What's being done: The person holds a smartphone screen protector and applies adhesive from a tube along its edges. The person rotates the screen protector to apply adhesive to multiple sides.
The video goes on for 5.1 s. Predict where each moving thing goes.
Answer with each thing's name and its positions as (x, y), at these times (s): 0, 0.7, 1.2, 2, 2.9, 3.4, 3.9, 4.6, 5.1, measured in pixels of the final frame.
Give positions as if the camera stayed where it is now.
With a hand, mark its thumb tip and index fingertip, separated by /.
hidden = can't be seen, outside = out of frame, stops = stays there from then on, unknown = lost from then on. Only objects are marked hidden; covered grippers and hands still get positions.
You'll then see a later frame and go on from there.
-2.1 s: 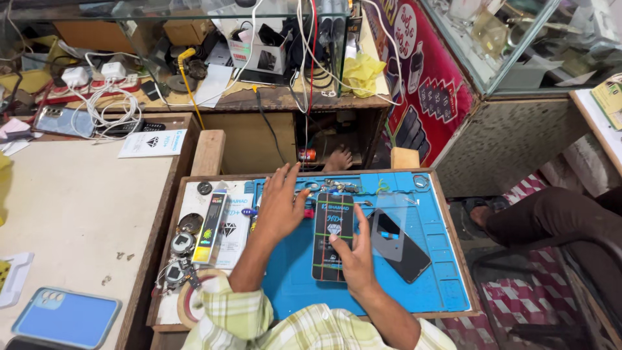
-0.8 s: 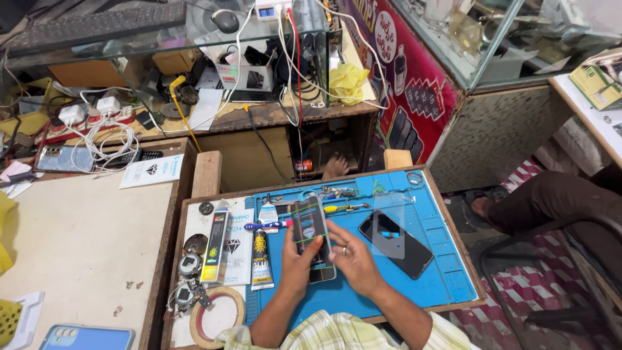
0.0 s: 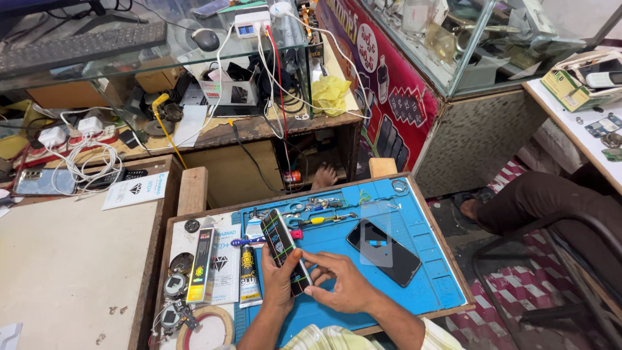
smartphone with printed screen protector and rubber bands: (286, 252) (286, 252) (288, 252) (273, 253) (289, 250) (288, 249) (309, 260) (311, 264) (312, 264)
left hand: (299, 250)/(285, 239) (301, 251)/(285, 239) (304, 252)/(284, 239) (283, 254)/(267, 236) (304, 249)/(286, 238) (303, 247)/(285, 233) (325, 270)/(303, 237) (334, 281)/(309, 238) (335, 281)/(311, 241)
right hand: (310, 290)/(300, 252) (312, 283)/(303, 251) (312, 278)/(304, 252) (303, 296)/(290, 256) (317, 289)/(305, 247) (316, 281)/(304, 247) (324, 258)/(321, 237) (325, 256)/(318, 247) (327, 253)/(321, 248)

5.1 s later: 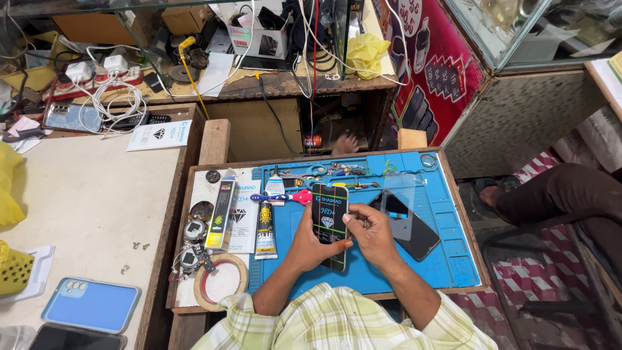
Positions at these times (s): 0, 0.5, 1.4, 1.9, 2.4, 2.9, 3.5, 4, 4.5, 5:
smartphone with printed screen protector and rubber bands: (329, 226) (328, 226) (329, 226) (327, 224) (327, 225) (331, 225) (332, 225) (352, 227) stops
left hand: (350, 244)/(330, 203) (350, 244)/(330, 201) (350, 243)/(332, 203) (348, 242)/(327, 200) (348, 243)/(330, 202) (351, 244)/(330, 202) (347, 241)/(327, 199) (334, 231)/(330, 200) (344, 236)/(333, 200) (339, 235)/(331, 212)
right hand: (345, 218)/(339, 211) (344, 224)/(338, 211) (345, 219)/(338, 212) (342, 226)/(336, 209) (343, 222)/(337, 209) (348, 219)/(342, 209) (351, 216)/(342, 205) (368, 215)/(352, 203) (370, 215)/(353, 205) (363, 230)/(352, 205)

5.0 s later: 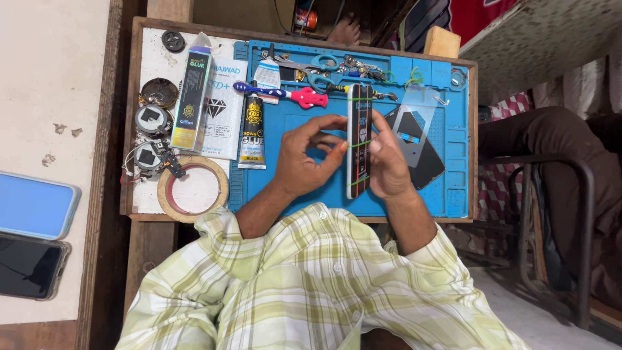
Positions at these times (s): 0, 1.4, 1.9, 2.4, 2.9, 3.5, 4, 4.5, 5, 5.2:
smartphone with printed screen protector and rubber bands: (359, 141) (350, 146) (346, 154) (347, 155) (349, 149) (351, 140) (353, 143) (356, 145) (339, 143) (337, 143)
left hand: (345, 146)/(341, 117) (329, 138)/(326, 92) (329, 130)/(330, 96) (333, 133)/(330, 95) (331, 132)/(329, 94) (325, 124)/(327, 101) (331, 128)/(326, 101) (336, 135)/(324, 96) (311, 116)/(313, 97) (308, 115)/(312, 99)
right hand: (374, 145)/(359, 111) (357, 156)/(373, 95) (363, 156)/(353, 105) (369, 150)/(344, 108) (373, 147)/(363, 100) (388, 131)/(372, 98) (388, 126)/(364, 99) (393, 136)/(358, 103) (393, 146)/(349, 115) (391, 147)/(347, 115)

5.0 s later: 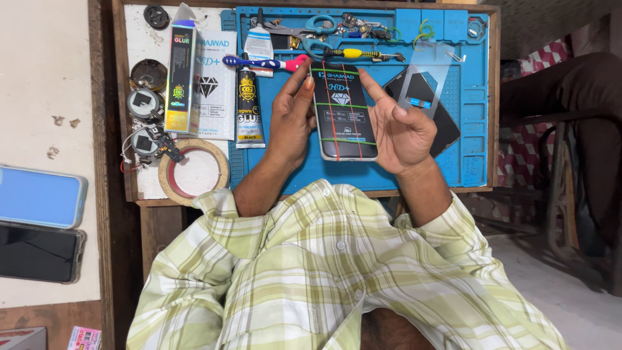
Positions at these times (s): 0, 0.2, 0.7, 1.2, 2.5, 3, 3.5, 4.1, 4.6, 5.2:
smartphone with printed screen protector and rubber bands: (343, 110) (341, 110) (337, 109) (346, 93) (346, 93) (345, 92) (348, 95) (347, 92) (346, 89) (356, 88)
left hand: (310, 82)/(313, 62) (307, 81)/(313, 64) (305, 81)/(311, 64) (334, 106)/(327, 64) (357, 159)/(326, 59) (358, 154)/(319, 57) (359, 151)/(314, 61) (357, 149)/(314, 57) (356, 148)/(317, 55) (353, 146)/(327, 52)
right hand: (400, 108)/(353, 79) (399, 109)/(351, 78) (394, 110)/(352, 78) (391, 106)/(384, 51) (437, 117)/(382, 50) (405, 98)/(366, 60) (376, 97)/(355, 83) (365, 101)/(354, 69) (369, 92)/(355, 74) (389, 74)/(371, 65)

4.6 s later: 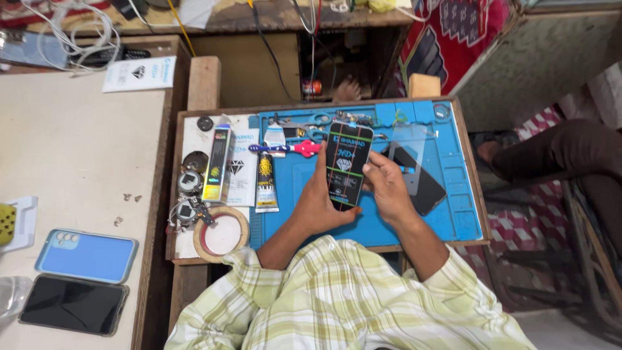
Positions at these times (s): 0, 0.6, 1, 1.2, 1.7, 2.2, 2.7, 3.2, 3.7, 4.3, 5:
smartphone with printed screen protector and rubber bands: (346, 164) (353, 165) (350, 163) (349, 162) (350, 164) (346, 163) (347, 165) (348, 166) (347, 163) (360, 175) (340, 196)
left hand: (359, 212)/(320, 142) (357, 211)/(327, 139) (357, 208)/(323, 137) (356, 209)/(322, 136) (357, 209)/(323, 137) (357, 209)/(321, 137) (356, 210)/(323, 138) (356, 211)/(324, 138) (359, 209)/(323, 138) (366, 218)/(325, 147) (284, 201)/(258, 165)
right hand: (366, 166)/(353, 153) (381, 151)/(366, 145) (373, 154)/(362, 139) (372, 154)/(361, 139) (373, 150)/(362, 141) (364, 162)/(356, 140) (363, 162)/(356, 140) (368, 158)/(358, 143) (358, 168)/(357, 139) (377, 166)/(381, 131) (344, 176)/(338, 150)

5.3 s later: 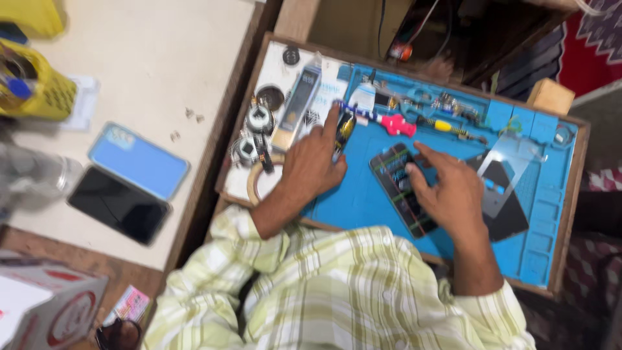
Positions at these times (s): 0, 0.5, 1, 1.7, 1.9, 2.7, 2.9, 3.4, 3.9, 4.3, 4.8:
smartphone with printed screen protector and rubber bands: (406, 189) (417, 196) stops
black and yellow glue tube: (342, 133) (348, 157) (381, 167) (413, 181) (417, 191) (463, 172) (447, 175) (440, 174) (437, 174) (450, 174) (457, 173)
left hand: (344, 158)/(331, 108) (361, 169)/(361, 151) (350, 162)/(349, 137) (359, 163)/(362, 157) (366, 168)/(369, 162) (350, 155)/(353, 135) (393, 174)/(398, 155) (392, 166)/(393, 158) (385, 160)/(380, 156) (361, 138)/(368, 140) (362, 137)/(370, 136)
right hand: (409, 167)/(415, 142) (361, 197)/(380, 155) (406, 174)/(405, 162) (458, 208)/(424, 156) (432, 190)/(412, 161) (487, 165)/(458, 155) (471, 166)/(444, 157) (458, 161)/(430, 155) (454, 162)/(428, 156) (469, 163)/(446, 156) (479, 163)/(452, 156)

